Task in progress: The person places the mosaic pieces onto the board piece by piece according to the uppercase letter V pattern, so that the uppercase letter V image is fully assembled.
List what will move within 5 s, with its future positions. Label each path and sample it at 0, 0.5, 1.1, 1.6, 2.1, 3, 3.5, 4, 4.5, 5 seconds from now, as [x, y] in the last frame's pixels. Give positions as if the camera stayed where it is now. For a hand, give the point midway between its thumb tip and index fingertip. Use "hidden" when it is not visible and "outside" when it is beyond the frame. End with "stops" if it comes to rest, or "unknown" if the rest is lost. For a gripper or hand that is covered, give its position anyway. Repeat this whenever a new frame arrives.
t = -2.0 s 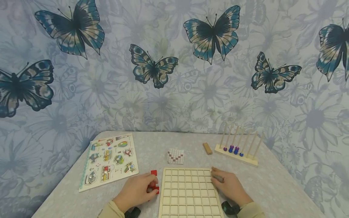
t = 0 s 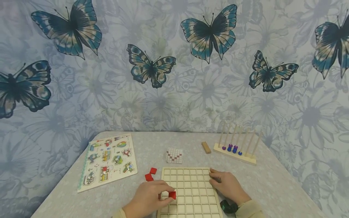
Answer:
red square mosaic tile: [172, 195] [189, 196] [189, 207] stops
left hand: [170, 195] [186, 197] [188, 206] [188, 207] [188, 208] [188, 209] [188, 206] [164, 183] [147, 182] [147, 183]

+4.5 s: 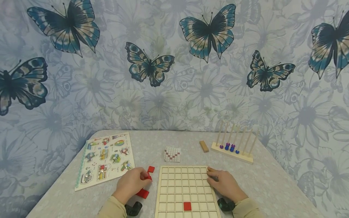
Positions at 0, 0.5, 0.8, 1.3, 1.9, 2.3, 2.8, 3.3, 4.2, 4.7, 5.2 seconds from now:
red square mosaic tile: [149, 179] [150, 178] [150, 179] [150, 180] [157, 177] [168, 184] [178, 193] [178, 195] stops
left hand: [145, 180] [145, 181] [145, 181] [145, 178] [152, 174] [163, 180] [172, 189] [174, 192] [175, 195] [174, 197] [155, 170]

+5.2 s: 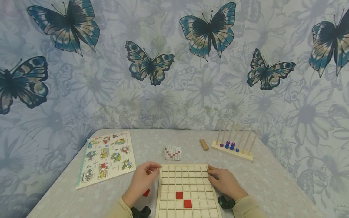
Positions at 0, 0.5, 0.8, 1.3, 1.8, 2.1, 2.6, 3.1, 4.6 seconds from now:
red square mosaic tile: [148, 172] [148, 172] [148, 173] [148, 172] [148, 172] [148, 172] [152, 173] [155, 173] [171, 187]
left hand: [156, 168] [142, 171] [144, 173] [143, 171] [144, 172] [144, 171] [147, 171] [150, 171] [167, 185]

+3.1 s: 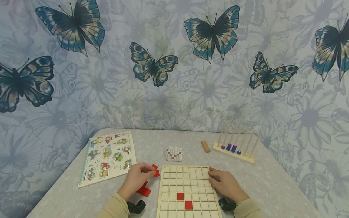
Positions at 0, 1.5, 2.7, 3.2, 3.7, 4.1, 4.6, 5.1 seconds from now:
red square mosaic tile: [156, 173] [173, 188] stops
left hand: [151, 171] [168, 185] [169, 187] [169, 186] [158, 173] [148, 167] [149, 170] [148, 170]

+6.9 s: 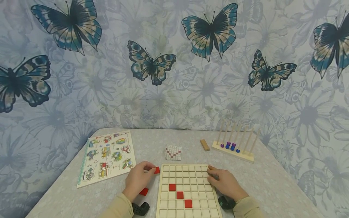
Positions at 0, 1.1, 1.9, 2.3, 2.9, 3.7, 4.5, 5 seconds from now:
red square mosaic tile: [156, 170] [165, 180] stops
left hand: [151, 168] [161, 178] [161, 179] [161, 180] [149, 168] [136, 188] [136, 186] [134, 185]

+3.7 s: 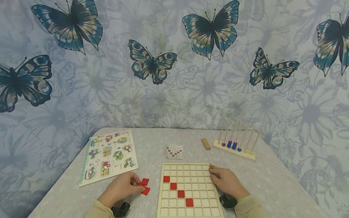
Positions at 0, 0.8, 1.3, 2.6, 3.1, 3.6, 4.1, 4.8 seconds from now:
red square mosaic tile: [140, 188] [140, 188] [140, 187] [140, 184] [163, 186] [191, 186] [196, 190] [197, 194]
left hand: [138, 187] [137, 185] [136, 184] [137, 179] [159, 182] [186, 185] [191, 188] [192, 192]

